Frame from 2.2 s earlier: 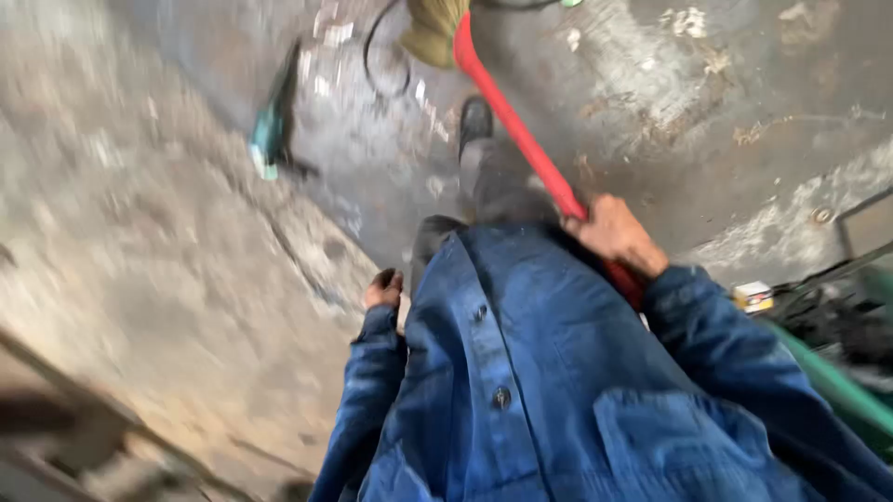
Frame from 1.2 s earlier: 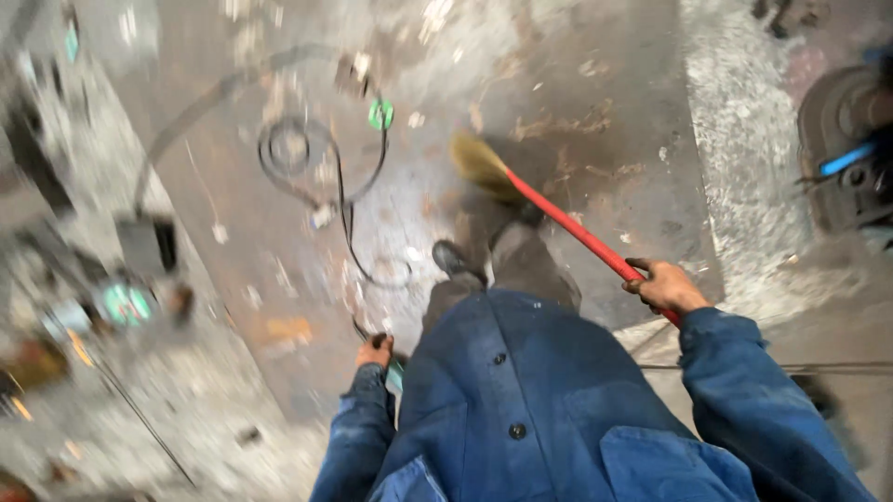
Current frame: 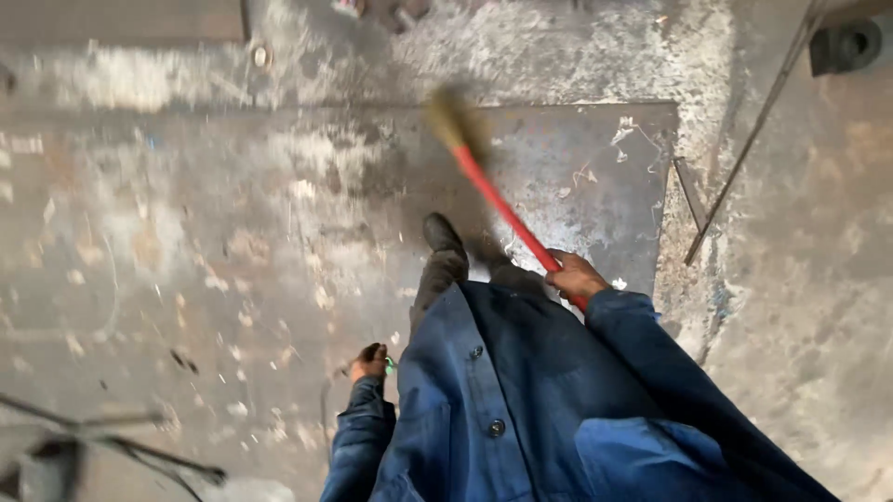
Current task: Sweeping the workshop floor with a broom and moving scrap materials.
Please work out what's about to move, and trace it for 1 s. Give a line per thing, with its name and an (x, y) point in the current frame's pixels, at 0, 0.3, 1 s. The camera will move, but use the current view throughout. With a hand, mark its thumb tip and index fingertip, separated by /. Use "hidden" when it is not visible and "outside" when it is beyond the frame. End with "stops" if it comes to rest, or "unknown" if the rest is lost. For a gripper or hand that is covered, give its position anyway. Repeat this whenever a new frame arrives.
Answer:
red-handled straw broom: (491, 195) (506, 157) outside
left hand: (387, 340)/(385, 339) (338, 244)/(333, 242) (578, 99)/(578, 98)
right hand: (548, 279)/(544, 255) (581, 276)/(585, 247) outside

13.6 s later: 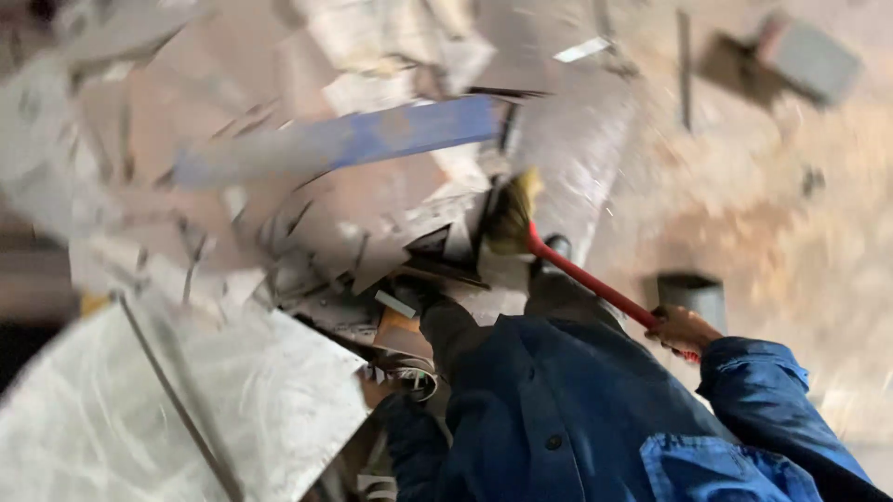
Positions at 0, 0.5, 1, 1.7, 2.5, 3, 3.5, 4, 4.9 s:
red-handled straw broom: (572, 271) (701, 305) (778, 119) outside outside outside outside (822, 102) outside
left hand: (348, 366)/(358, 358) (483, 217)/(477, 219) (519, 155)/(517, 161) (547, 162)/(541, 169) (778, 258)/(761, 261) outside/(891, 331) outside outside (725, 211)/(716, 215)
right hand: (658, 342)/(660, 330) (728, 418)/(723, 405) (786, 261)/(783, 259) outside outside outside outside outside outside

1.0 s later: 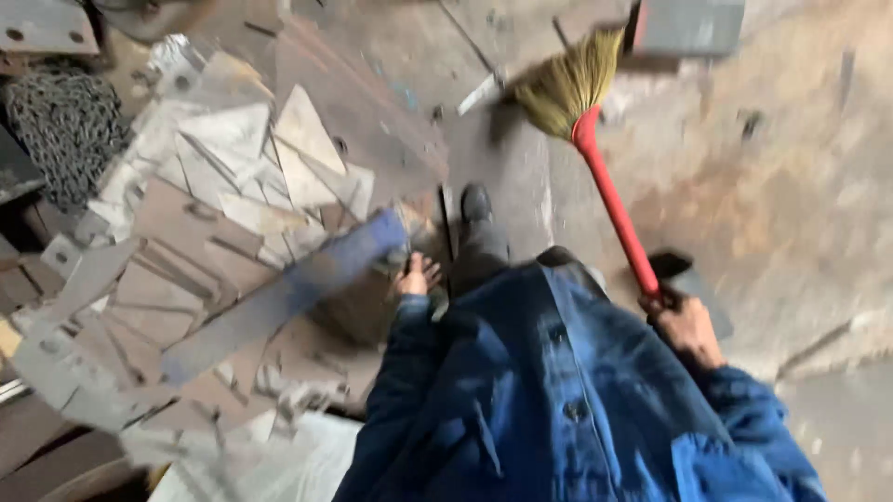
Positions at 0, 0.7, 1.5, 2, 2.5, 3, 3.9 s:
red-handled straw broom: (603, 181) (625, 10) outside (789, 116) (753, 110) (663, 118) outside
left hand: (415, 262)/(420, 261) (443, 256)/(444, 259) (678, 275)/(668, 277) (833, 286)/(829, 292) (857, 246)/(844, 251) (845, 261)/(836, 263) (623, 237)/(620, 239)
right hand: (649, 314)/(653, 306) (706, 56)/(703, 53) outside outside/(892, 47) (855, 58)/(812, 70) (761, 79)/(735, 82) outside

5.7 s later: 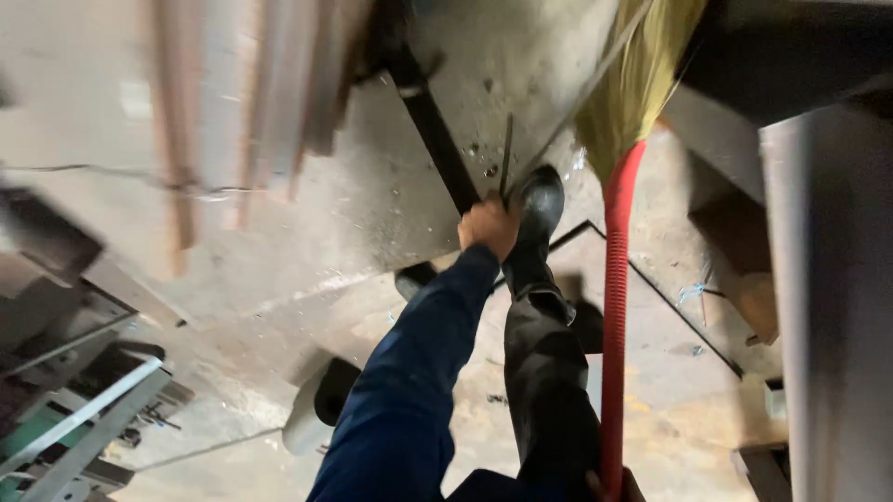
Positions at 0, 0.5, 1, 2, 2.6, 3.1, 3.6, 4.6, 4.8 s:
red-handled straw broom: hidden (645, 271) (468, 450) (695, 348) outside outside (615, 433) outside (682, 485)
left hand: (515, 202)/(497, 205) outside outside (289, 427)/(235, 414) outside outside outside outside outside

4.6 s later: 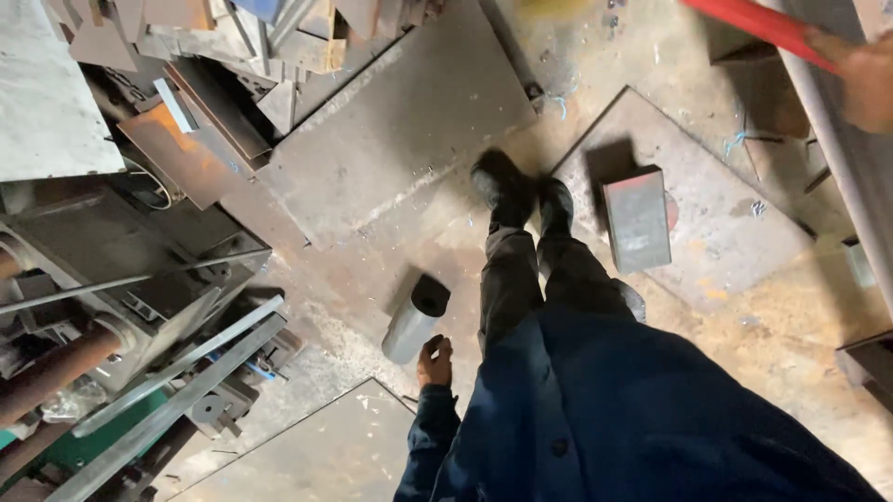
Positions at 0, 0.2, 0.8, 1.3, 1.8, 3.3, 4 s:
red-handled straw broom: (739, 17) (673, 70) (679, 159) (622, 241) (634, 249) (436, 359) (340, 406)
left hand: (446, 340)/(441, 336) (456, 367)/(447, 360) (470, 406)/(463, 399) (460, 450)/(455, 442) (477, 467)/(474, 459) (423, 491)/(424, 483) (426, 493)/(431, 486)
right hand: (733, 92)/(759, 103) (720, 114)/(744, 127) (804, 230)/(816, 227) (693, 293)/(690, 274) (702, 331)/(697, 305) (465, 406)/(469, 399) (377, 432)/(378, 420)

